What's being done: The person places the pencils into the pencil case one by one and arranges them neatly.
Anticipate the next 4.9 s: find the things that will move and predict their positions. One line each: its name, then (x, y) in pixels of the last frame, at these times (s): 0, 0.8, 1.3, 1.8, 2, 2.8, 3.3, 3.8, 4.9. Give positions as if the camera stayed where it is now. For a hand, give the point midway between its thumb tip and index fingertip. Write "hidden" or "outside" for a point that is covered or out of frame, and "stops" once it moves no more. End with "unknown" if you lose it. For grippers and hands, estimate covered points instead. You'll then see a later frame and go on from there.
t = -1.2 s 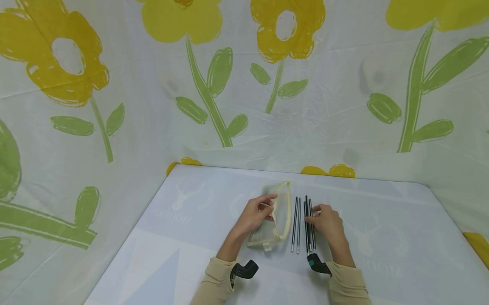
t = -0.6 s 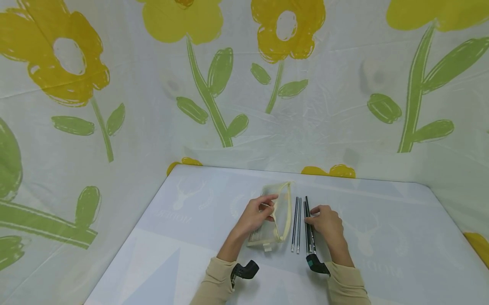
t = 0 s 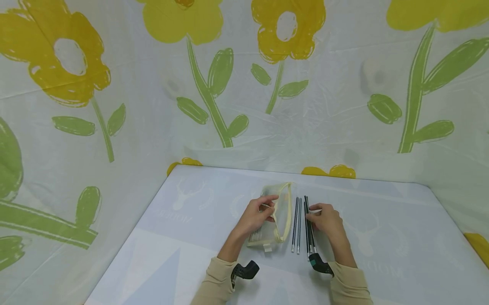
black pencil: (310, 225) (306, 223) (298, 219) (292, 216) (289, 216) (288, 213) (285, 212) hidden hidden
right hand: (308, 214) (304, 204) (299, 203) (292, 203) (290, 204) (289, 200) (289, 200) (296, 203) (309, 220)

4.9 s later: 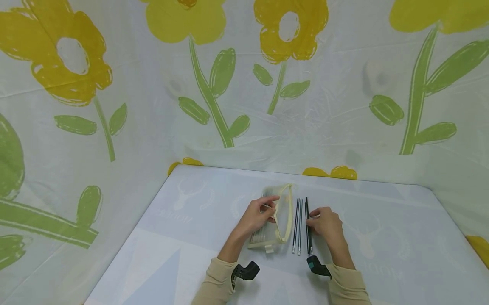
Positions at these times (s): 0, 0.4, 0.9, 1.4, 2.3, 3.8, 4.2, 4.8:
black pencil: (309, 225) (308, 225) (310, 225) (312, 225) (310, 222) (293, 220) (290, 216) (286, 213)
right hand: (310, 221) (310, 221) (309, 220) (311, 222) (308, 218) (293, 208) (290, 206) (288, 203)

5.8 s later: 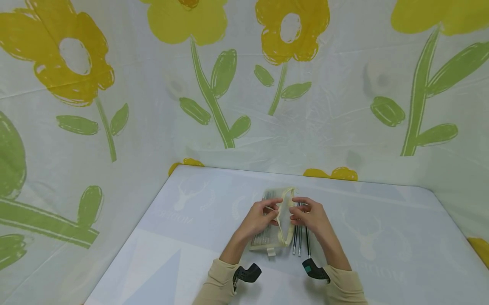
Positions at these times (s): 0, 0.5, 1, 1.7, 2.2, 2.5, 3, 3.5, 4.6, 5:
black pencil: (307, 232) (307, 232) (307, 230) (307, 230) (307, 229) (306, 229) (308, 228) (299, 223) (288, 218) (287, 217)
left hand: (279, 207) (278, 206) (274, 204) (269, 204) (269, 203) (269, 203) (270, 204) (270, 205) (278, 211) (278, 210)
right hand: (290, 205) (300, 209) (305, 220) (307, 222) (308, 220) (307, 222) (306, 220) (298, 212) (289, 207) (288, 207)

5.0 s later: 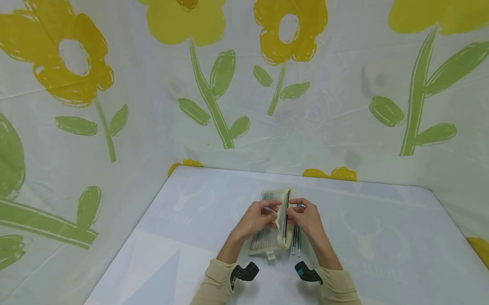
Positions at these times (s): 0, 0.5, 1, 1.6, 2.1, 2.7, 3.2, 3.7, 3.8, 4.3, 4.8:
teal striped pencil: (299, 231) (299, 231) (300, 228) (298, 228) (297, 227) (297, 226) (294, 222) (289, 221) (288, 221) (285, 218) (283, 217)
right hand: (287, 207) (286, 206) (299, 215) (298, 219) (298, 217) (296, 214) (294, 209) (288, 209) (287, 209) (285, 206) (284, 206)

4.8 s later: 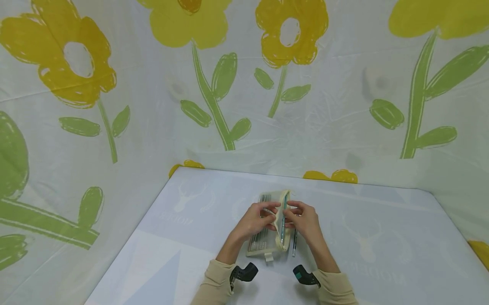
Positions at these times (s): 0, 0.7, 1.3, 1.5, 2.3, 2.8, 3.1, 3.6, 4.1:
right hand: (284, 207) (283, 208) (294, 210) (297, 215) (297, 219) (297, 219) (296, 217) (296, 214) (289, 215)

